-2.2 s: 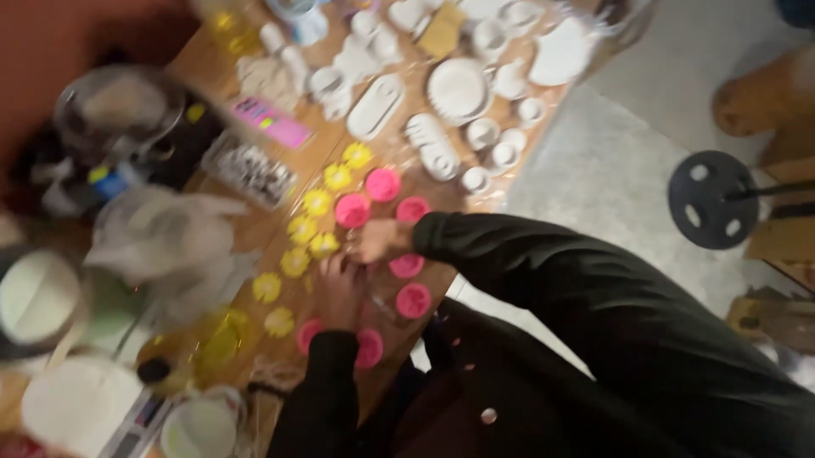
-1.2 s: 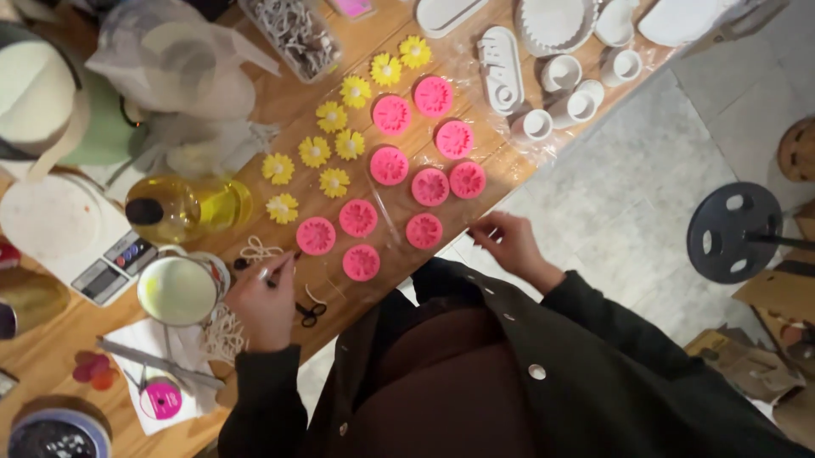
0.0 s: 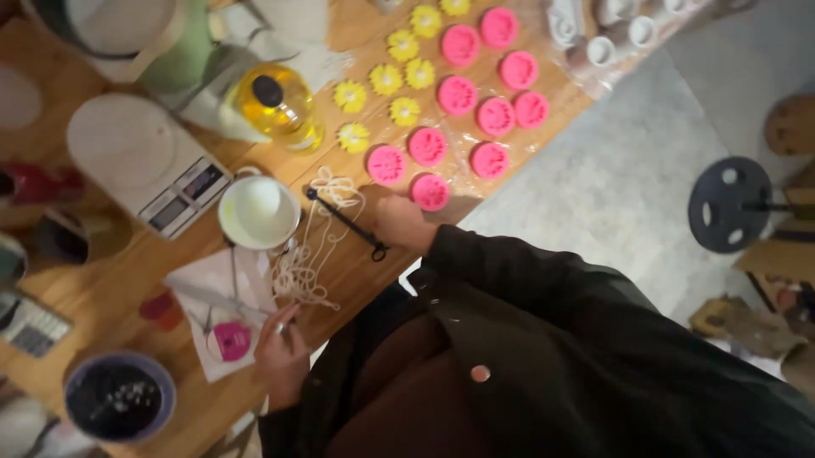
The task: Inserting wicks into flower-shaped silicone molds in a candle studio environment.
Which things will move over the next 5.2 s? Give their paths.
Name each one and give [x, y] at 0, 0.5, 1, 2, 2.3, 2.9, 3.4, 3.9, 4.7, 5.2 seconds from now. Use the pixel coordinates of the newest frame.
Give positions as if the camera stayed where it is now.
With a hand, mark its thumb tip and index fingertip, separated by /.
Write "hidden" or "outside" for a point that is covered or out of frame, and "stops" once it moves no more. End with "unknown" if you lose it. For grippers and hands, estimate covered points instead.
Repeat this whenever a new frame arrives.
pink silicone flower mold: [489, 160] [489, 160] [489, 160] [493, 155] [561, 226] [571, 333] [583, 366] [567, 356] [576, 358] [591, 368]
short white wick piece: [380, 219] [392, 205] [530, 221] [580, 189] [613, 263] [638, 375] [677, 409] [669, 416] [625, 381] hidden
left hand: [291, 321]/[294, 307] [326, 290]/[329, 276] [492, 204]/[493, 199] [456, 171]/[458, 149] [497, 235]/[499, 189] [507, 334]/[518, 285] [526, 365]/[530, 325] [535, 373]/[520, 339] [543, 377]/[536, 353] [549, 384]/[567, 373]
right hand: [375, 224]/[387, 223] [394, 218]/[401, 209] [532, 227]/[530, 226] [577, 193]/[578, 190] [600, 264]/[608, 261] [633, 364]/[625, 352] [675, 392]/[653, 374] [661, 388]/[662, 375] [608, 358]/[633, 363] [614, 363]/[643, 361]

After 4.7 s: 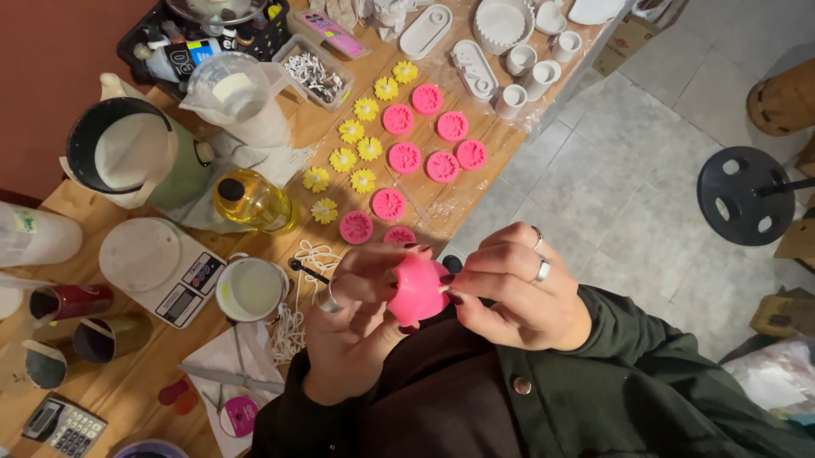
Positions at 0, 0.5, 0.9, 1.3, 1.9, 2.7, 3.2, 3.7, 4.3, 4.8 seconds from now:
pink silicone flower mold: [418, 289] [424, 290] [425, 299] [428, 285] [423, 277] [409, 275] [415, 283] [406, 277] [405, 284] [400, 280]
left hand: [412, 318]/[392, 295] [419, 323]/[404, 298] [452, 333]/[411, 298] [444, 313]/[422, 268] [438, 309]/[414, 257] [442, 328]/[412, 265] [423, 306]/[403, 263] [412, 291]/[394, 258] [418, 300]/[395, 265] [401, 296]/[390, 277]
right hand: [453, 287]/[460, 279] [448, 284]/[458, 273] [440, 297]/[444, 280] [443, 279]/[436, 262] [478, 262]/[429, 252] [456, 279]/[423, 266] [470, 281]/[417, 277] [458, 281]/[425, 274] [466, 287]/[413, 282] [459, 277]/[420, 272]

